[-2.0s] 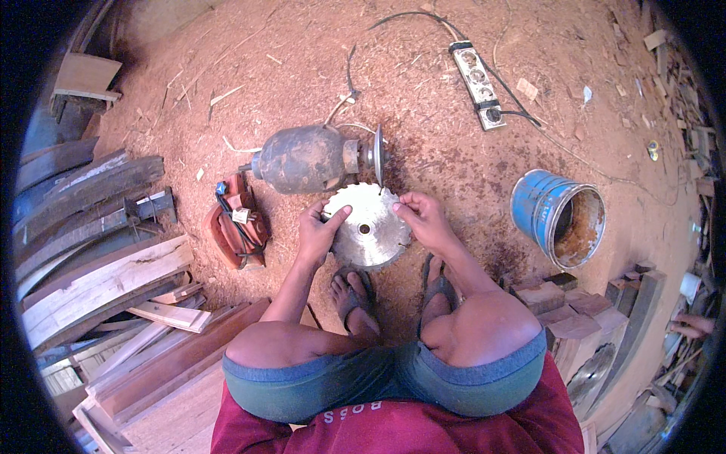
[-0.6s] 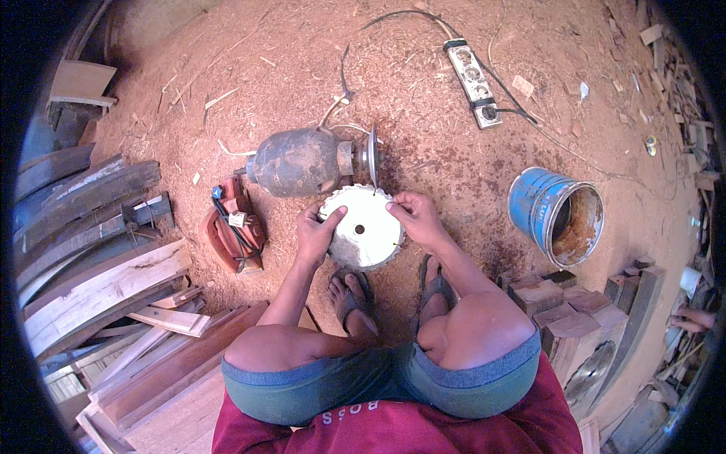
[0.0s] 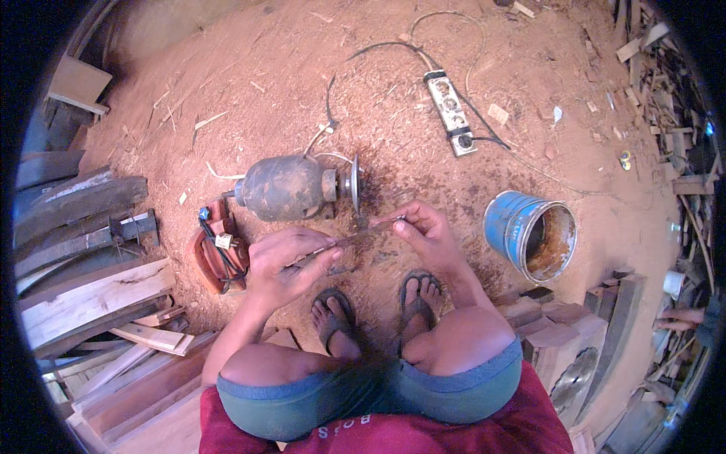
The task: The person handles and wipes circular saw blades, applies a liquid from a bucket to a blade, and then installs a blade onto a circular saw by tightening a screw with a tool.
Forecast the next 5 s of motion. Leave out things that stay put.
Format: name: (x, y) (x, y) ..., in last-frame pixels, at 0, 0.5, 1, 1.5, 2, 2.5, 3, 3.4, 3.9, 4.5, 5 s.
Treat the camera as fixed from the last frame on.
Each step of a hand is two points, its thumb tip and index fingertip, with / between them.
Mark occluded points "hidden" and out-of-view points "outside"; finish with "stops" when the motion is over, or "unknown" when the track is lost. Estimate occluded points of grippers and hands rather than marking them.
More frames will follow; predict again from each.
silver circular saw blade: (346, 238) (378, 234) (425, 228) (419, 80) (364, 262) outside outside outside outside hidden outside
left hand: (336, 250)/(328, 242) (365, 234)/(352, 223) (426, 192)/(413, 180) (379, 63)/(388, 70) (330, 273)/(316, 251) unknown
right hand: (394, 226)/(390, 219) (427, 217)/(406, 214) (489, 240)/(458, 231) (517, 247)/(526, 237) (485, 434)/(467, 424) unknown

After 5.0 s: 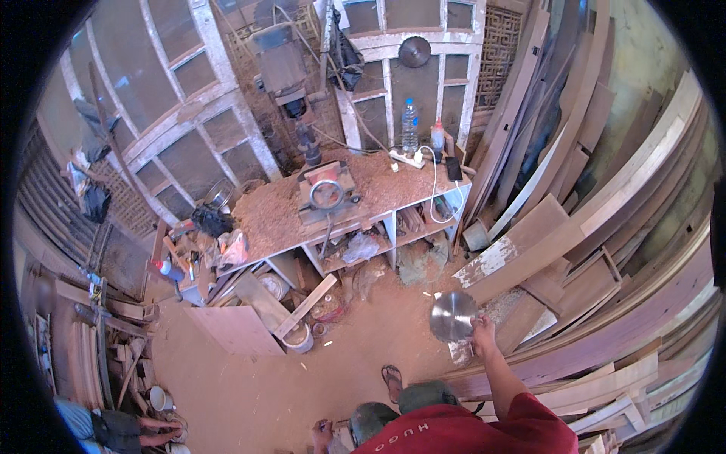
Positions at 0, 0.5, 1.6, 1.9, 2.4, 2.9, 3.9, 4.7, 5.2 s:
silver circular saw blade: (453, 317) (402, 257) (410, 87) (411, 73) (409, 67) (408, 64) (413, 64) hidden hidden
left hand: (335, 419)/(333, 419) (358, 289)/(361, 286) (380, 226)/(379, 231) unknown
right hand: (476, 322)/(479, 318) (430, 254)/(429, 251) (424, 93)/(424, 93) (423, 80)/(423, 80) (418, 76)/(419, 76) (417, 72)/(418, 73) (420, 72)/(421, 73) (403, 82)/(406, 84) (369, 332)/(371, 326)

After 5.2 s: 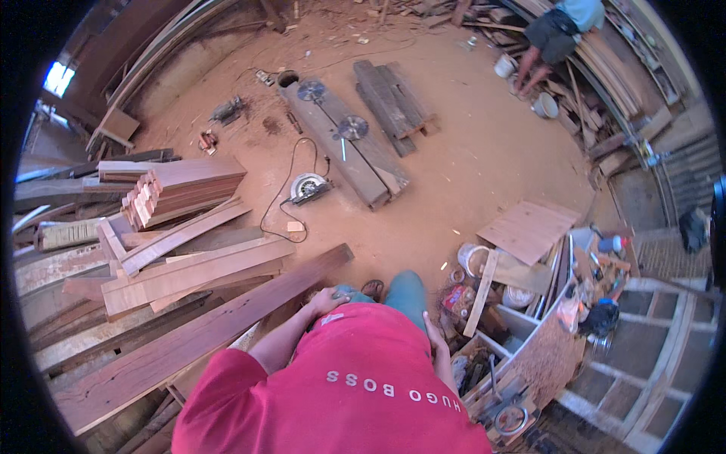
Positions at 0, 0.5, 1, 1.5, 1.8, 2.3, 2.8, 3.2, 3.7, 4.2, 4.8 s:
shiny silver circular saw blade: (353, 127) (353, 127) (350, 130) (352, 130) (334, 106) (317, 93) (307, 167) (311, 200) (315, 201) (324, 260) (444, 353)
gray circular saw blade: (311, 91) (311, 91) (311, 91) (311, 91) (311, 91) (311, 91) (311, 91) (308, 93) (308, 75) (316, 154) (336, 439)
left hand: (347, 300)/(344, 296) (301, 262)/(300, 269) (284, 240)/(287, 248) (297, 218)/(299, 225) (303, 159)/(306, 165) (303, 109)/(302, 110) (300, 182)/(299, 183) (307, 217)/(306, 218) (314, 222)/(313, 223) (332, 274)/(328, 274) (451, 345)/(448, 348)
right hand: (426, 312)/(424, 315) (370, 182)/(371, 184) (362, 132)/(370, 130) (368, 130)/(370, 130) (355, 109)/(356, 110) (338, 96)/(338, 97) (324, 103)/(328, 104) (315, 102)/(317, 104) (319, 80)/(321, 81) (324, 143)/(327, 141) (310, 423)/(307, 421)

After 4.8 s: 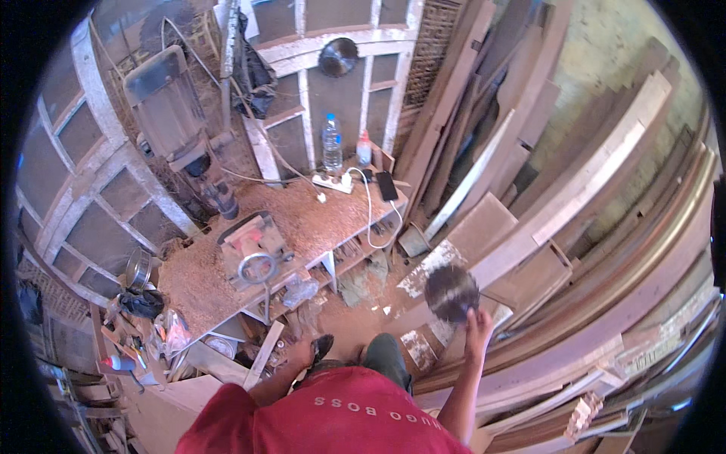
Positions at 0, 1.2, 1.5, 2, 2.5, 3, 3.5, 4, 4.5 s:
shiny silver circular saw blade: (322, 347) (341, 365) (341, 365) (355, 374) (380, 413) outside outside outside outside
gray circular saw blade: (451, 294) (342, 60) (339, 63) (339, 57) hidden hidden hidden hidden hidden
left hand: (313, 348)/(314, 343) (327, 360)/(325, 364) (331, 364)/(331, 369) (352, 381)/(354, 386) (385, 419)/(385, 424) outside outside outside outside
right hand: (471, 312)/(472, 311) (352, 68)/(357, 69) (350, 70)/(356, 71) (347, 65)/(362, 61) (307, 89)/(312, 80) (335, 365)/(335, 364) outside outside outside

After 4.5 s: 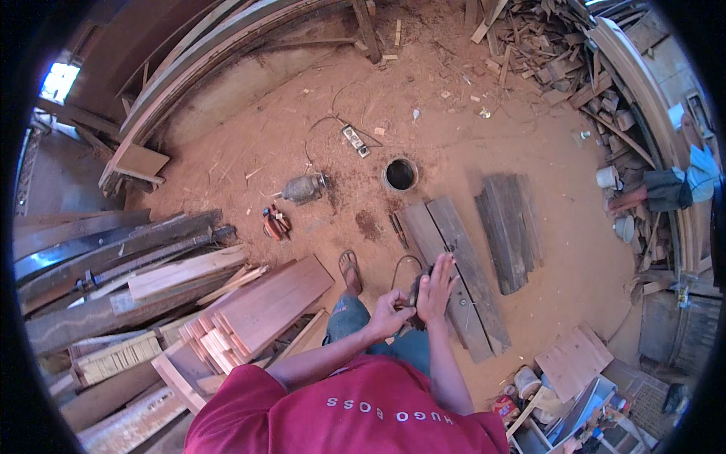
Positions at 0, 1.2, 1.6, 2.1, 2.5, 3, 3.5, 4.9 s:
shiny silver circular saw blade: (416, 301) (403, 237) (426, 258) (446, 246) (446, 258) (447, 265) (418, 369) (417, 341)
left hand: (414, 312)/(408, 304) (382, 238)/(382, 236) (318, 220)/(316, 216) (311, 209)/(306, 207) (340, 184)/(338, 174) (441, 252)/(452, 242) (446, 227)/(451, 226) (451, 210)/(454, 209)
right hand: (425, 276)/(445, 257) (438, 251)/(434, 247) (438, 277)/(440, 276) (443, 267)/(452, 266) (441, 273)/(448, 275) (443, 283)/(451, 286) (406, 374)/(406, 380) (412, 353)/(415, 353)

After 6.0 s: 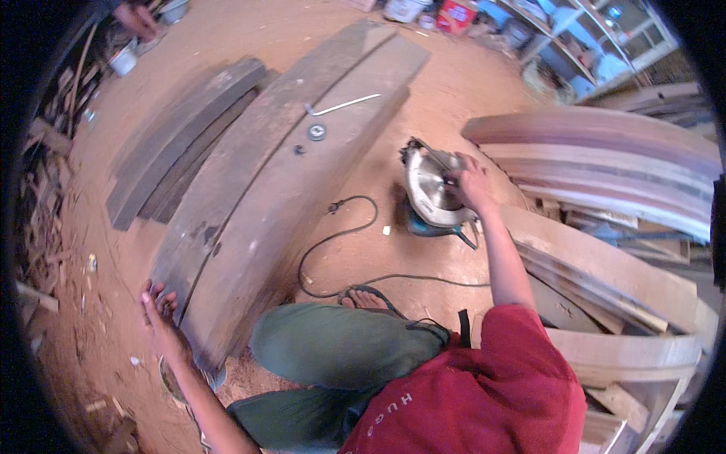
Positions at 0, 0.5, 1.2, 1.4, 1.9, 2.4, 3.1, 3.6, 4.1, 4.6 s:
round metal flange washer: (316, 133) (316, 133) (398, 133) (454, 174) (449, 183) stops
small dark bolt: (299, 150) (299, 150) (299, 150) (299, 150) (299, 150) (299, 150) (299, 150) (311, 145) (453, 176) (452, 182)
left hand: (145, 293)/(150, 281) (144, 295)/(161, 289) (136, 299)/(153, 283) (140, 296)/(157, 281) (142, 297)/(156, 282) (144, 295)/(156, 280) (148, 289)/(162, 278) (170, 287)/(156, 269) (165, 282)/(158, 266) (164, 283)/(156, 267)
right hand: (452, 190)/(449, 176) (353, 144)/(349, 130) (402, 146)/(394, 122) (456, 182)/(449, 164) (458, 189)/(450, 175) (457, 187)/(454, 178) (457, 177)/(457, 173) (313, 147)/(314, 138) (458, 177)/(456, 169) (459, 187)/(455, 180)

